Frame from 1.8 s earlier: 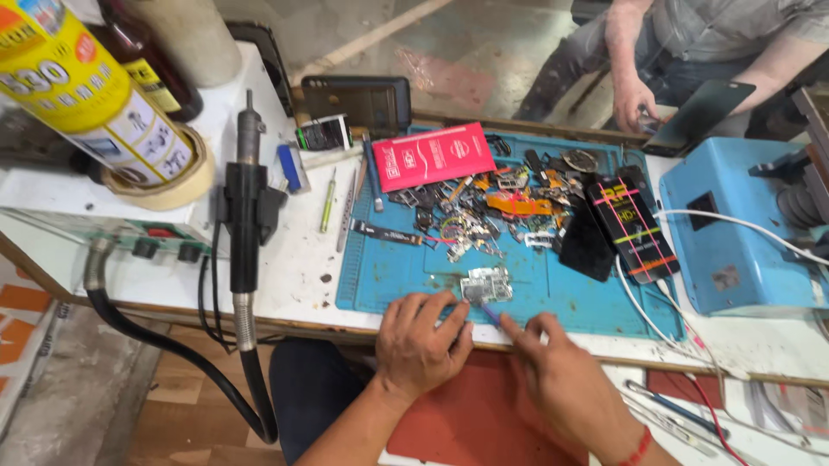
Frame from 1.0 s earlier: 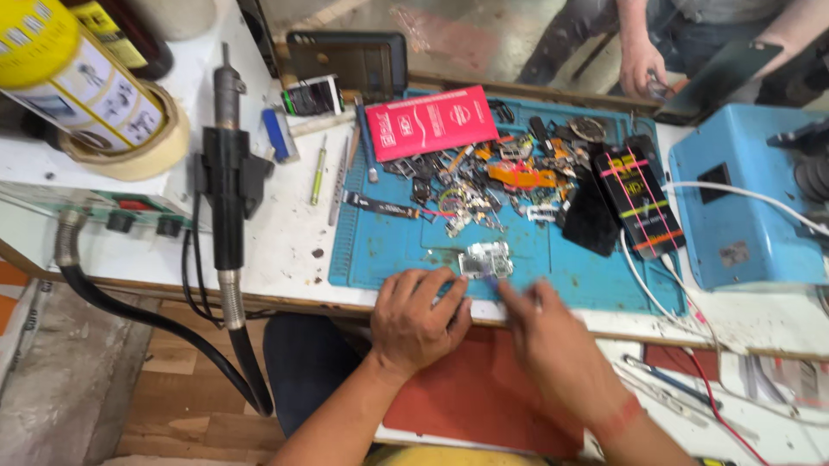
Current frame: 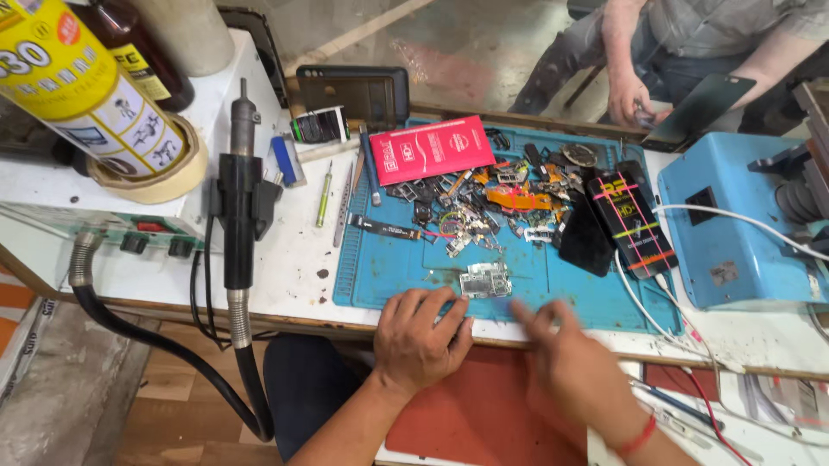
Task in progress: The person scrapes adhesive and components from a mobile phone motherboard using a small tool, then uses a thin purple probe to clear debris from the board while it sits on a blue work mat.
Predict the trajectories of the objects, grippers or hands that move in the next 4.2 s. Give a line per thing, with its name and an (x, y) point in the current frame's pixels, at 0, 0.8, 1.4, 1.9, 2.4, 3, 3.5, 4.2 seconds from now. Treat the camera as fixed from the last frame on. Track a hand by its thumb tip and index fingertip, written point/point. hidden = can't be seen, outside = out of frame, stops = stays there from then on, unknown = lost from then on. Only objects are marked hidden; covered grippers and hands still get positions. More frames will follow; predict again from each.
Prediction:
phone motherboard: (486, 281) (486, 280) (487, 256) (490, 272) (490, 276) (494, 272) stops
small purple-handled brush tool: (513, 306) (500, 305) (522, 300) (528, 279) (523, 271) (511, 297) (499, 287) (508, 283)
left hand: (469, 319)/(463, 299) (468, 317)/(463, 299) (478, 292)/(469, 254) (478, 291)/(466, 254) (479, 303)/(462, 266) (482, 299)/(469, 269) (482, 294)/(464, 266) (478, 294)/(460, 273)
right hand: (535, 329)/(518, 289) (524, 346)/(507, 307) (553, 337)/(533, 294) (545, 332)/(531, 285) (547, 324)/(524, 282) (536, 324)/(513, 282) stops

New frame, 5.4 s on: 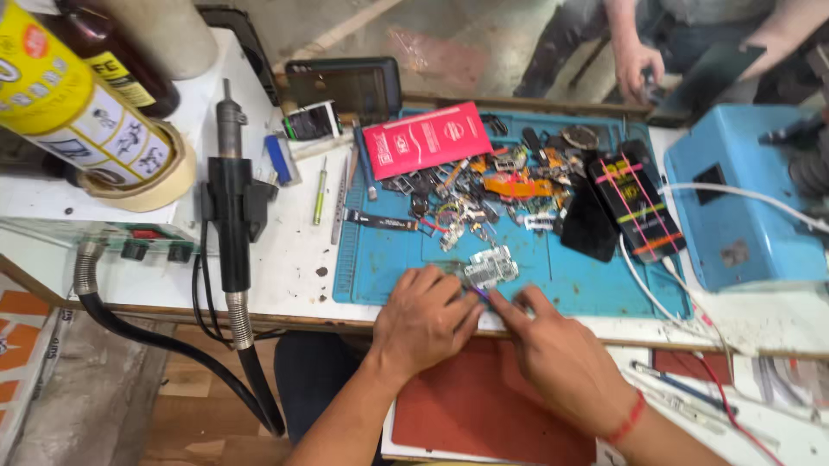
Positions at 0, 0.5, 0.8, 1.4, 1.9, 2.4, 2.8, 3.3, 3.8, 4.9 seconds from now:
small purple-handled brush tool: (483, 294) (496, 309) (495, 308) (492, 303) (495, 303) (506, 298) (505, 291) (490, 299) (498, 284) (501, 290)
left hand: (481, 308)/(470, 302) (483, 314)/(470, 307) (484, 312)/(469, 305) (484, 314)/(469, 307) (483, 314)/(471, 304) (480, 312)/(471, 300) (482, 313)/(475, 298) (484, 311)/(471, 305) (489, 249)/(494, 242) (481, 295)/(464, 266)
right hand: (521, 337)/(495, 285) (523, 338)/(503, 297) (534, 349)/(501, 298) (523, 336)/(500, 294) (531, 340)/(511, 290) (546, 333)/(520, 287) (530, 337)/(506, 289) (539, 335)/(504, 284) (528, 322)/(501, 277) (534, 326)/(508, 283)

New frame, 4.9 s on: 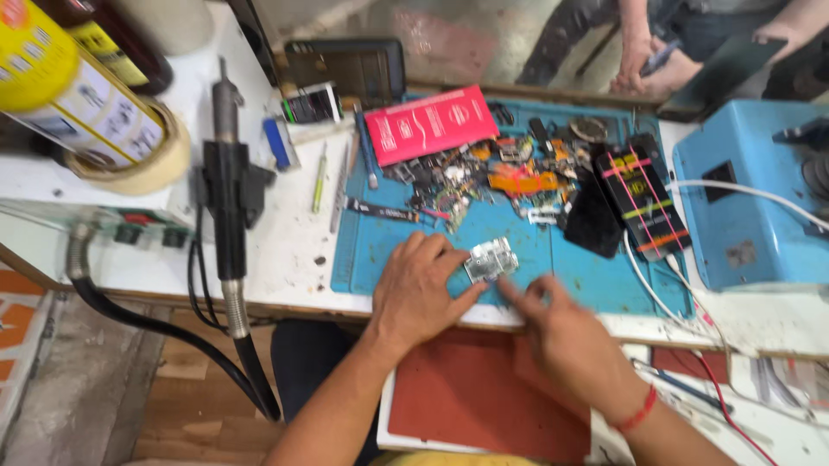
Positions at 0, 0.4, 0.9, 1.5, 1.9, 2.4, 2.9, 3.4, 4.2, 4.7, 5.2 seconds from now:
phone motherboard: (491, 260) (487, 259) (489, 262) (486, 271) stops
small purple-handled brush tool: (501, 282) (508, 254) (485, 291) (527, 267) (512, 294) (508, 263) (508, 273) (492, 284) (486, 292) (491, 275) (503, 260)
left hand: (481, 287)/(464, 257) (476, 292)/(466, 269) (472, 301)/(444, 238) (484, 294)/(472, 259) (483, 289)/(470, 255) (482, 299)/(467, 266) (470, 314)/(466, 293) stops
right hand: (534, 319)/(508, 275) (530, 296)/(510, 259) (532, 331)/(498, 279) (552, 331)/(526, 281) (542, 334)/(518, 287) (536, 320)/(517, 279) (536, 331)/(506, 285) (519, 337)/(497, 291) (534, 328)/(498, 276) (533, 304)/(495, 256) (527, 318)/(503, 274)

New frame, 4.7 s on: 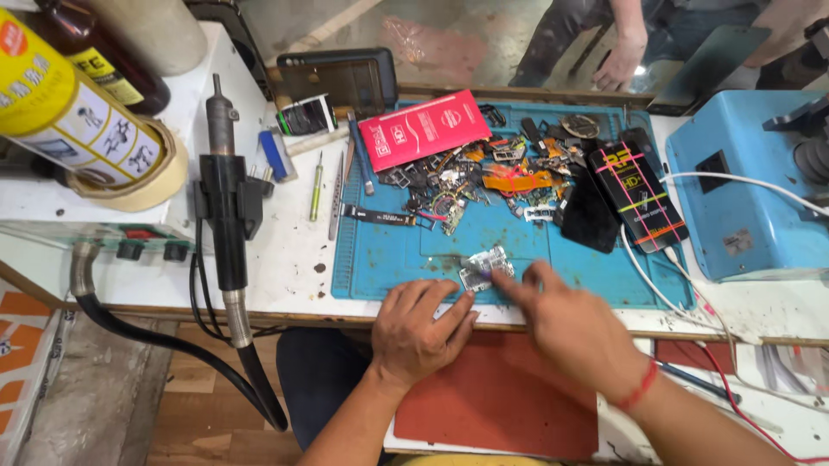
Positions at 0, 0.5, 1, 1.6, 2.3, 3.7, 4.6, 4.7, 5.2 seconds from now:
small purple-handled brush tool: (491, 272) (501, 256) (501, 270) (500, 282) (486, 292) (493, 293) (486, 268) (489, 298) (481, 288)
right hand: (535, 298)/(494, 253) (529, 313)/(502, 270) (531, 325)/(502, 283) (532, 317)/(503, 269) (525, 329)/(499, 280) (514, 331)/(496, 284) (518, 335)/(496, 288) (516, 339)/(496, 291) (528, 332)/(494, 284)

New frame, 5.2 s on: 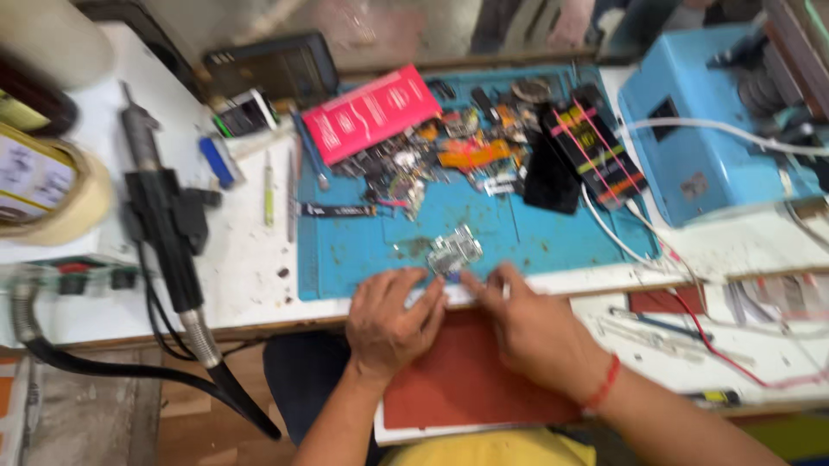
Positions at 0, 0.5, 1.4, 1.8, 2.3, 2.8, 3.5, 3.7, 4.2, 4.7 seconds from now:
small purple-handled brush tool: (457, 274) (471, 268) (477, 258) (460, 271) (475, 267) (482, 245) (475, 253) (472, 262) (445, 261) (480, 273)
right hand: (507, 314)/(470, 269) (508, 313)/(472, 264) (504, 321)/(475, 273) (501, 312)/(469, 268) (507, 299)/(479, 258) (513, 309)/(481, 259) (508, 305)/(477, 260) (498, 297)/(473, 258) (496, 317)/(459, 270) (495, 312)/(477, 273)

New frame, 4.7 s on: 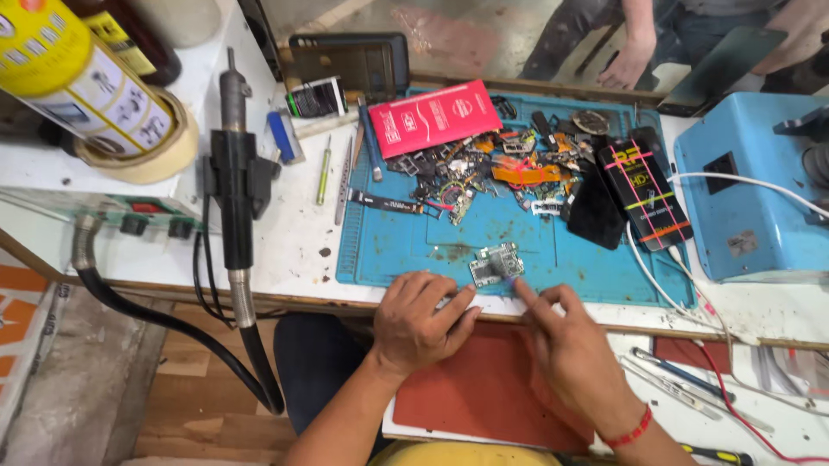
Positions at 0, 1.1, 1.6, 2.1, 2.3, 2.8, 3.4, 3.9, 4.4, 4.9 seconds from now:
phone motherboard: (496, 265) (497, 260) (497, 260) (497, 259) (499, 259) (498, 257) (494, 262) (496, 260) (498, 259) (500, 249)
small purple-handled brush tool: (510, 280) (496, 286) (499, 283) (488, 286) (504, 287) (493, 282) (515, 251) (518, 262) (501, 289) (486, 271)
right hand: (521, 320)/(508, 280) (525, 323)/(506, 279) (526, 313)/(502, 270) (528, 320)/(500, 274) (528, 328)/(511, 285) (532, 323)/(503, 270) (536, 321)/(512, 270) (531, 322)/(513, 277) (534, 331)/(508, 286) (522, 321)/(499, 270)

